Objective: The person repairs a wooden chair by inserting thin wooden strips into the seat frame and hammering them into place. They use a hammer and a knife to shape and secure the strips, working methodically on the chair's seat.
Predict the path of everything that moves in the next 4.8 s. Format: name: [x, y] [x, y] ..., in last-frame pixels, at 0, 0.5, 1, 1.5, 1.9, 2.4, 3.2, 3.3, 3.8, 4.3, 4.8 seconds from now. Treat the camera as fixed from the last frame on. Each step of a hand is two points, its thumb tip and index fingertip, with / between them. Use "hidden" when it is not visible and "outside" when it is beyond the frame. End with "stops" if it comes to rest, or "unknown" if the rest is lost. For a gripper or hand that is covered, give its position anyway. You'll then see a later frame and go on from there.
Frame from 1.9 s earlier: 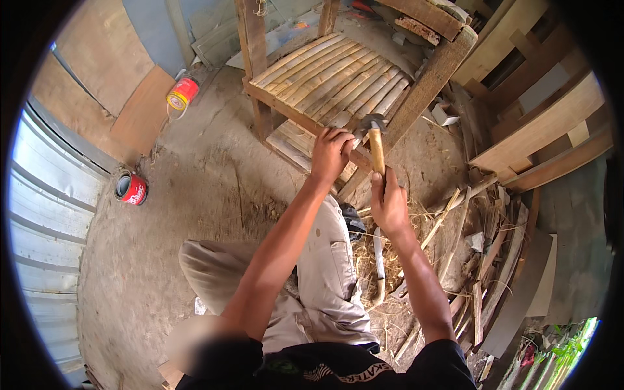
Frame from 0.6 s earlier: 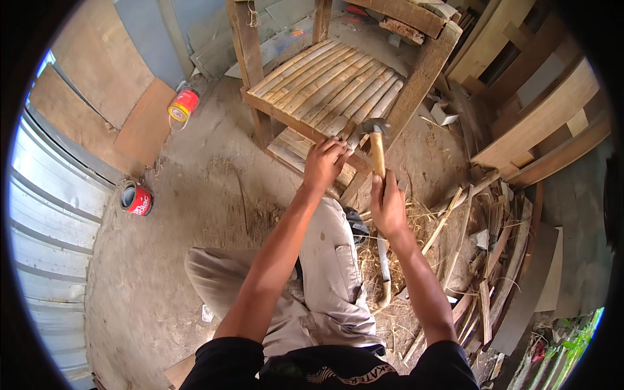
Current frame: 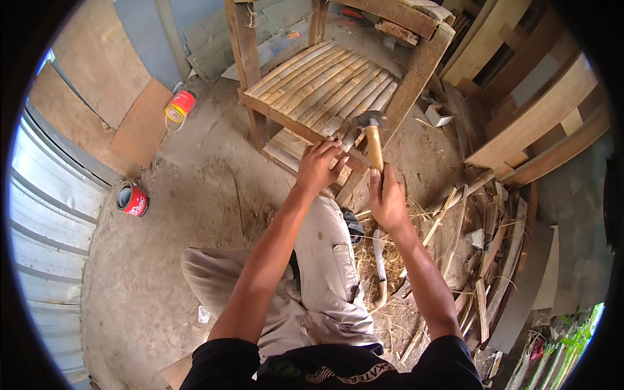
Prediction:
claw hammer with wooden handle: [375, 150] [370, 151] [370, 153] [371, 163] [372, 159] [367, 161] [365, 163] [370, 161] [363, 165] [370, 160] [369, 164]
left hand: [345, 158]/[341, 150] [343, 158]/[340, 150] [349, 181]/[340, 153] [336, 199]/[332, 198] stops
right hand: [373, 173]/[379, 176] [373, 170]/[378, 173] [370, 177]/[377, 178] [369, 182]/[375, 186] stops

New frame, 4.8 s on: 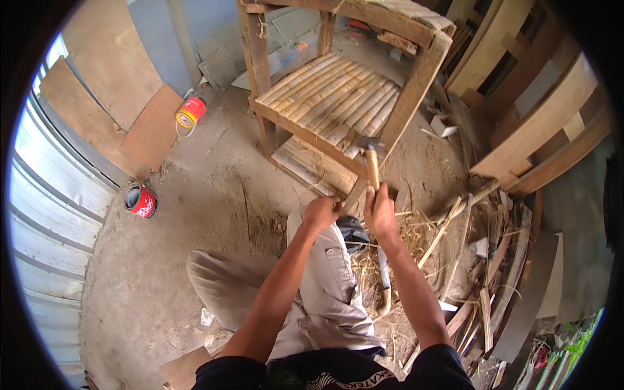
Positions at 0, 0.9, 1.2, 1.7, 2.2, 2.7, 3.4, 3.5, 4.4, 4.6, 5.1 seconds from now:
claw hammer with wooden handle: [373, 171] [379, 172] [379, 176] [375, 171] [374, 167] [364, 169] [364, 171] [373, 167] [385, 303] [380, 297] [380, 297]
left hand: [343, 205]/[339, 207] [341, 205]/[340, 203] [342, 206]/[338, 204] [342, 207]/[337, 206] [341, 206]/[334, 207] [339, 205]/[334, 205] [338, 205]/[334, 206] [338, 203]/[334, 204] [342, 207]/[335, 208] [343, 210]/[334, 210] [334, 210]/[324, 210]
right hand: [370, 188]/[376, 193] [375, 190]/[378, 195] [367, 188]/[371, 195] [371, 191]/[378, 193] [368, 185]/[375, 189] [365, 182]/[370, 188] [358, 191]/[367, 190] [359, 191]/[364, 194] [380, 309]/[380, 317] [397, 296]/[397, 301] [402, 271]/[408, 273]

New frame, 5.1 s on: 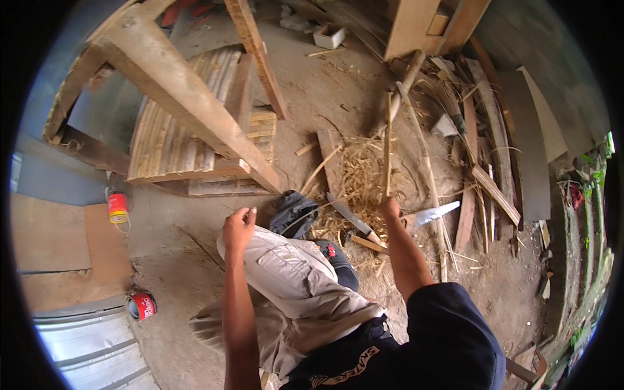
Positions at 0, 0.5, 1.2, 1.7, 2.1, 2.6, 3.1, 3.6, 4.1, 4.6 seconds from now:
long thin bamboo strip: [387, 148] [345, 140] [188, 138] [205, 128] [205, 127] [209, 134] [212, 133] [214, 132] [221, 165] [227, 91]
left hand: [255, 210]/[250, 214] [258, 205]/[262, 203] [245, 231]/[248, 224] [247, 250]/[252, 248] [257, 248]/[263, 247] [257, 250]/[264, 250] [242, 225]/[204, 197] [235, 182]/[224, 154] [232, 183]/[223, 153] [232, 167]/[226, 149]
right hand: [378, 202]/[387, 199] [339, 247]/[325, 250] [235, 170]/[230, 184] [240, 147]/[228, 157] [248, 149]/[236, 157] [247, 146]/[234, 159] [281, 237]/[284, 242] [274, 251]/[281, 249] [257, 261]/[264, 258] [252, 270]/[259, 265]

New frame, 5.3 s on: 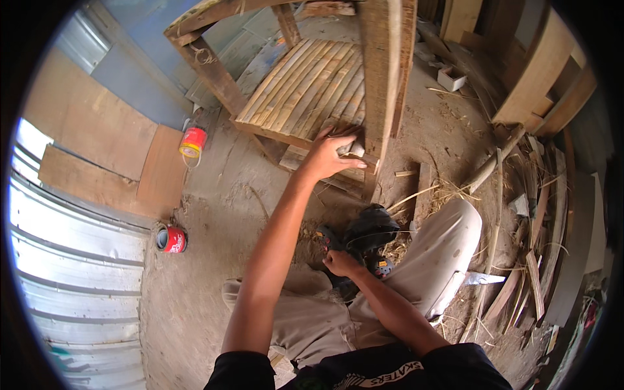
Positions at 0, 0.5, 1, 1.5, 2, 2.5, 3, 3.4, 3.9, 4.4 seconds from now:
long thin bamboo strip: [358, 146] [371, 105] [357, 101] [241, 159] [204, 257] [321, 194] [343, 172] [350, 152] [351, 145] [358, 135]
left hand: [362, 166]/[358, 134] [373, 162]/[361, 129] [348, 148]/[341, 135] [152, 217]/[155, 211] [127, 197]/[129, 189] [257, 147]/[254, 132] [327, 226]/[341, 238] [342, 203]/[349, 212] [346, 196]/[352, 207] [352, 175]/[361, 176]
right hand: [323, 261]/[330, 262] [332, 265]/[340, 266] [334, 263]/[341, 263] [334, 220]/[337, 214] [313, 251]/[310, 252] [335, 245]/[325, 253] [360, 174]/[348, 179] [361, 161]/[348, 169] [365, 157]/[352, 171] [367, 149]/[352, 160]

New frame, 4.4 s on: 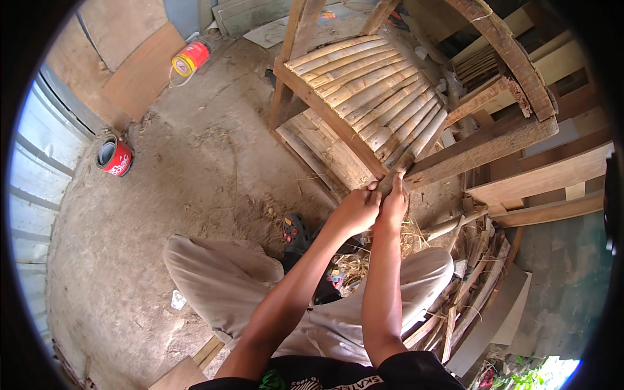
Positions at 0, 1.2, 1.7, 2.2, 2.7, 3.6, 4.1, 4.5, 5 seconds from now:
left hand: [379, 190]/[381, 193] [379, 187]/[376, 206] [392, 185]/[384, 198] [386, 187]/[381, 192] [380, 191]/[379, 193] [375, 196]/[375, 198] [371, 196]/[372, 198] stops
right hand: [401, 174]/[380, 174] [397, 179]/[376, 180] [403, 173]/[387, 170] [398, 176]/[382, 173] [395, 175]/[379, 174] [389, 177]/[374, 180] [387, 177]/[373, 182] [386, 176]/[374, 184] [388, 176]/[376, 187]

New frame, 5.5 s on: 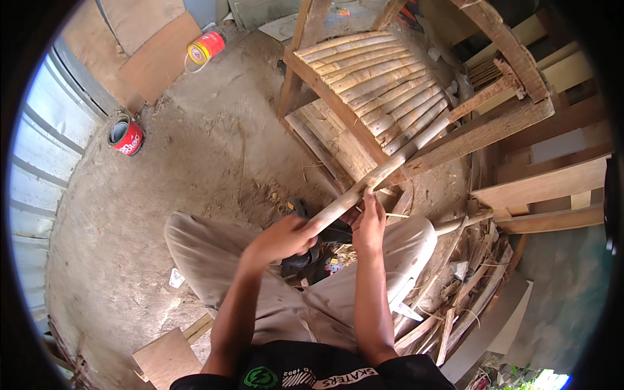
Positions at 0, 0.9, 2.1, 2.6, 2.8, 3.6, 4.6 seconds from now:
long thin bamboo strip: [375, 177] [345, 202] [338, 207] [326, 216] [340, 214] [398, 164] [397, 163]
left hand: [323, 221]/[308, 245] [277, 267]/[266, 279] [256, 254]/[249, 261] [229, 257]/[230, 258] [263, 275]/[254, 293] [367, 197]/[352, 213] [367, 200]/[354, 215]
right hand: [371, 188]/[356, 189] [357, 191]/[347, 195] [357, 191]/[347, 196] [360, 189]/[348, 193] [375, 183]/[361, 184] [367, 213]/[357, 211] unknown

